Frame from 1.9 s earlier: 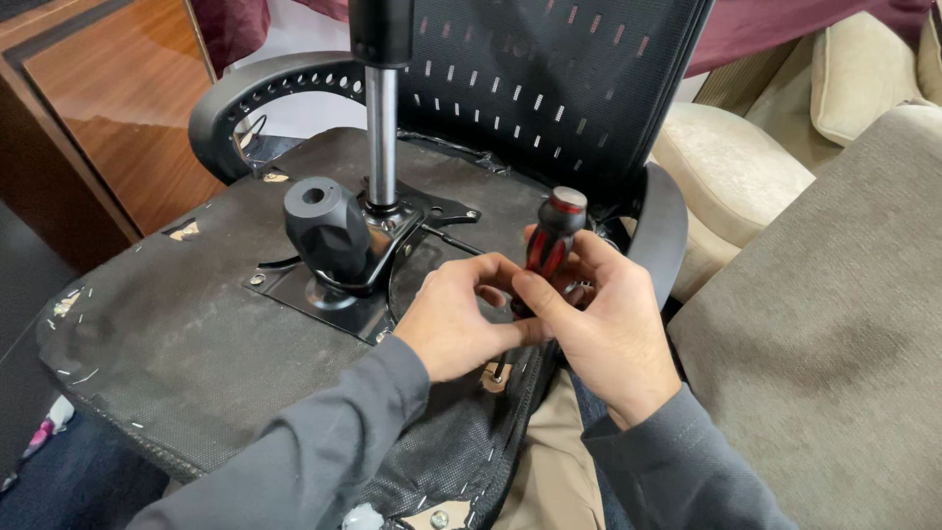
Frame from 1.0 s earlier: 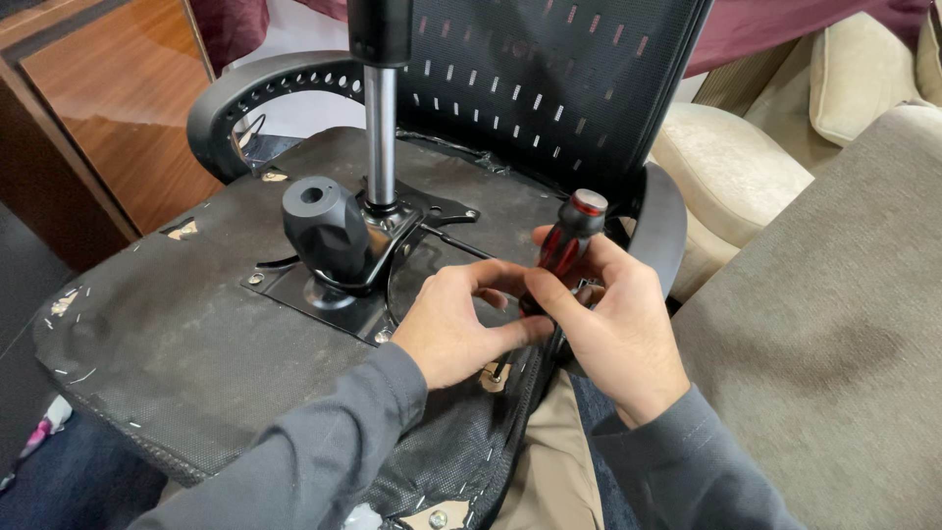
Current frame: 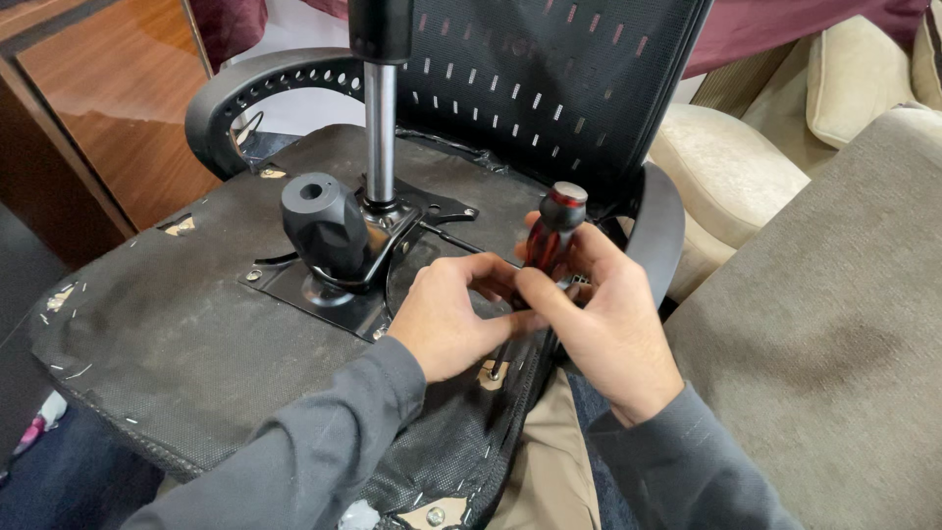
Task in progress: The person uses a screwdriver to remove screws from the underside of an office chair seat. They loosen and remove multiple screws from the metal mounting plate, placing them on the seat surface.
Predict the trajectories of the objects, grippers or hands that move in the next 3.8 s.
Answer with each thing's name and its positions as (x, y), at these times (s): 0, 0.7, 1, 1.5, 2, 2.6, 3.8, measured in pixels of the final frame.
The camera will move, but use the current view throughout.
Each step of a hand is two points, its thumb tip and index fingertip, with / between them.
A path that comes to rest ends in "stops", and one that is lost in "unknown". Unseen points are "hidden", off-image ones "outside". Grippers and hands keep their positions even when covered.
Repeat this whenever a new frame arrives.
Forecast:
left hand: (538, 324)/(518, 291) (537, 317)/(527, 283) (541, 329)/(527, 290) (544, 322)/(536, 283) (540, 321)/(529, 287) (533, 307)/(523, 284) (534, 321)/(517, 291)
right hand: (526, 275)/(532, 226) (528, 268)/(530, 227) (526, 277)/(526, 230) (528, 273)/(527, 227) (533, 269)/(532, 240) (528, 278)/(530, 239) (526, 280)/(527, 246)

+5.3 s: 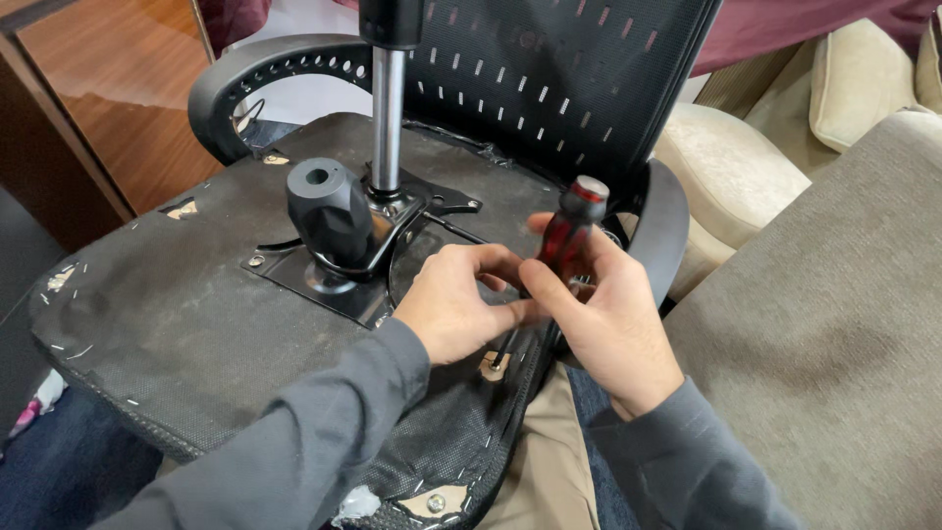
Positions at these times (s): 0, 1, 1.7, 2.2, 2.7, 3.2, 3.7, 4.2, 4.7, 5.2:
red and black screwdriver: (558, 250) (546, 243) (544, 241) (555, 241) (553, 247) (547, 243) (545, 237) (551, 243) (562, 246) (542, 234)
left hand: (536, 312)/(518, 280) (537, 302)/(530, 276) (538, 297)/(542, 265) (539, 303)/(525, 281) (533, 314)/(517, 282) (543, 300)/(536, 277) (542, 300)/(530, 270) (529, 310)/(511, 276) (545, 310)/(530, 277) (548, 295)/(550, 266)
right hand: (530, 271)/(535, 230) (538, 265)/(536, 220) (535, 263)/(527, 223) (541, 265)/(536, 221) (531, 270)/(530, 239) (532, 261)/(533, 213) (535, 256)/(529, 207) (530, 267)/(529, 231) (530, 266)/(538, 232) (533, 260)/(528, 224)

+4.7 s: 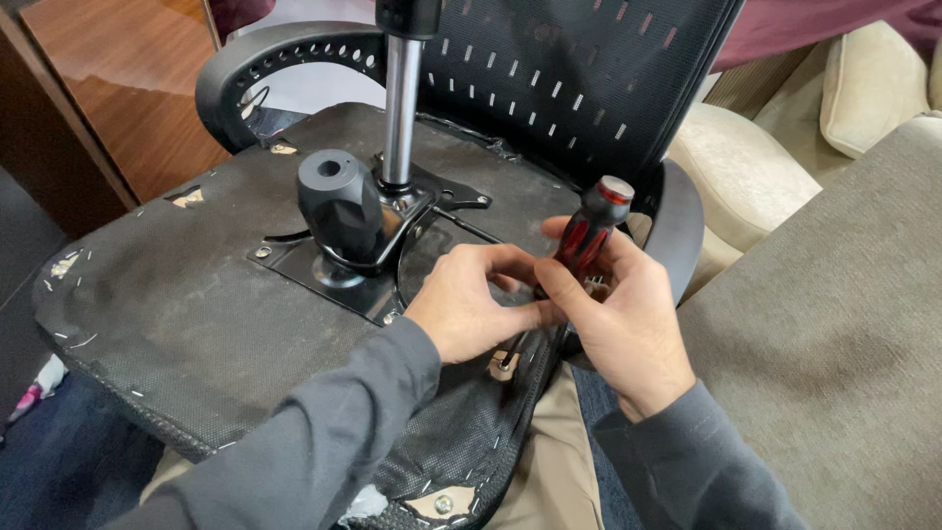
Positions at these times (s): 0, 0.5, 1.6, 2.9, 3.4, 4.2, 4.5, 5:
red and black screwdriver: (575, 250) (556, 238) (565, 247) stops
left hand: (556, 315)/(541, 281) (561, 301)/(563, 270) (554, 318)/(533, 278) (555, 304)/(551, 275) (557, 309)/(535, 274) (554, 319)/(536, 284) (562, 305)/(552, 254) (544, 307)/(524, 277)
right hand: (543, 270)/(551, 235) (546, 265)/(542, 227) (550, 271)/(549, 230) (556, 263)/(548, 213) (550, 268)/(550, 218) stops

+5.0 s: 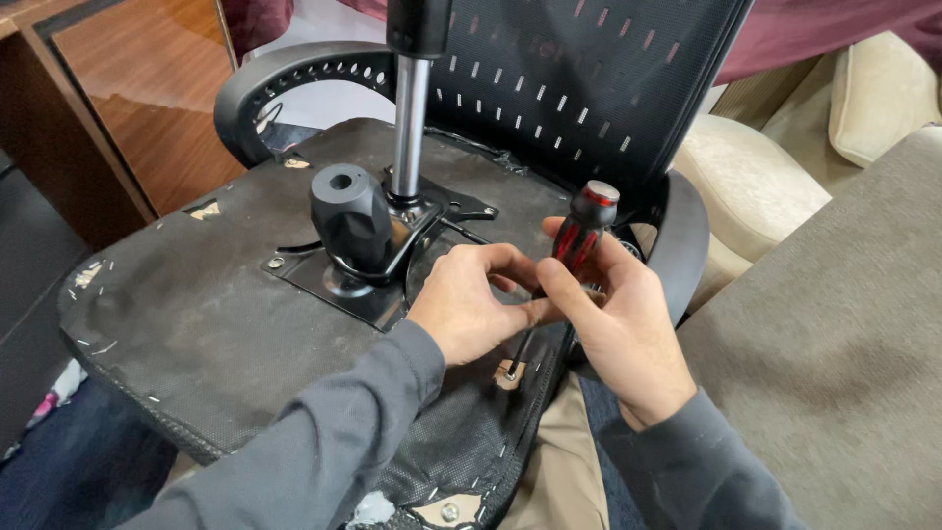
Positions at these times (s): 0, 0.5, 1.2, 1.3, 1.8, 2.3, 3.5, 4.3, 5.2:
left hand: (548, 313)/(529, 284) (558, 320)/(535, 287) (552, 310)/(532, 281) (543, 302)/(546, 275) (553, 323)/(530, 294) (544, 321)/(537, 294) (551, 304)/(553, 274) (550, 321)/(541, 286) (541, 310)/(546, 289)
right hand: (550, 268)/(550, 230) (555, 272)/(555, 229) (556, 275)/(561, 227) (568, 269)/(562, 227) (547, 276)/(546, 236) (537, 280)/(540, 252) (553, 274)/(545, 229) (542, 282)/(545, 231) (536, 281)/(546, 242)

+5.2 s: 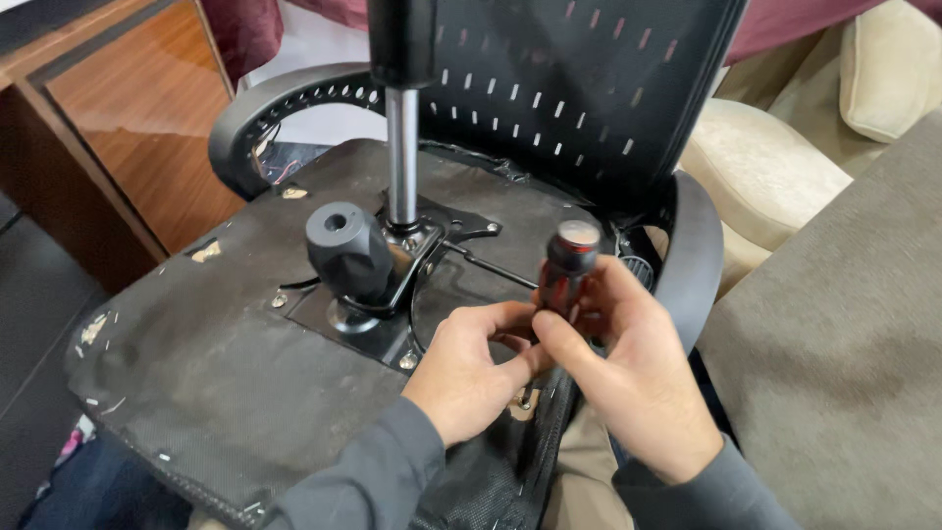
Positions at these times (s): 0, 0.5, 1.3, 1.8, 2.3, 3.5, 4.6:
red and black screwdriver: (559, 293) (559, 294) (567, 293) (560, 293) (579, 287) (572, 289) (578, 302)
left hand: (549, 351)/(553, 324) (554, 362)/(538, 324) (562, 369)/(545, 330) (556, 373)/(541, 325) (565, 360)/(557, 315) (567, 363)/(554, 334) (569, 368)/(552, 329)
right hand: (541, 326)/(549, 281) (544, 333)/(538, 298) (543, 322)/(539, 294) (542, 326)/(541, 290) (567, 314)/(561, 268) (543, 323)/(539, 283) (558, 331)/(558, 293)

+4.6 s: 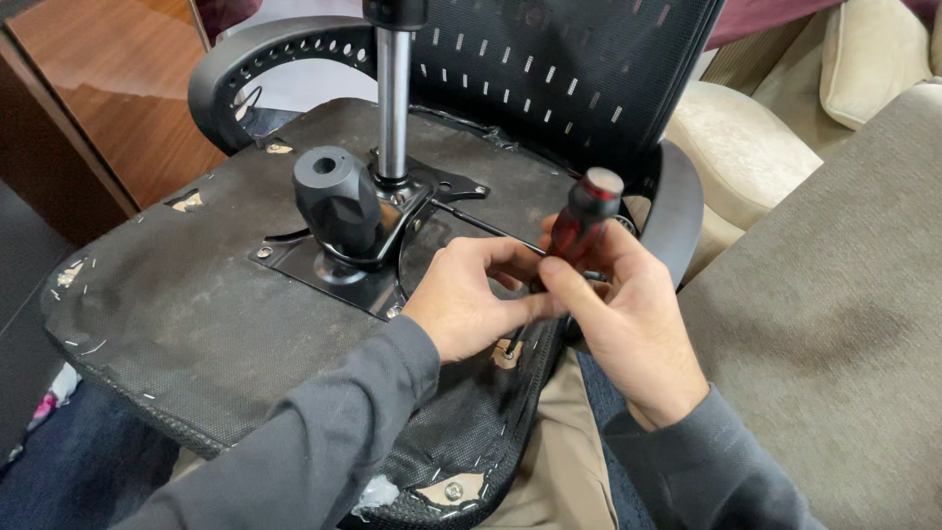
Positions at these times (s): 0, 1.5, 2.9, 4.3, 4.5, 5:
red and black screwdriver: (568, 243) (593, 250) (577, 260) (570, 245) (585, 252) (581, 246)
left hand: (556, 307)/(540, 275) (570, 312)/(557, 274) (558, 328)/(554, 306) (553, 305)/(547, 272) (551, 310)/(545, 274) (554, 311)/(535, 277)
right hand: (548, 265)/(549, 232) (571, 259)/(581, 212) (542, 277)/(546, 254) (545, 269)/(544, 242) (548, 269)/(549, 253) (559, 267)/(557, 233)

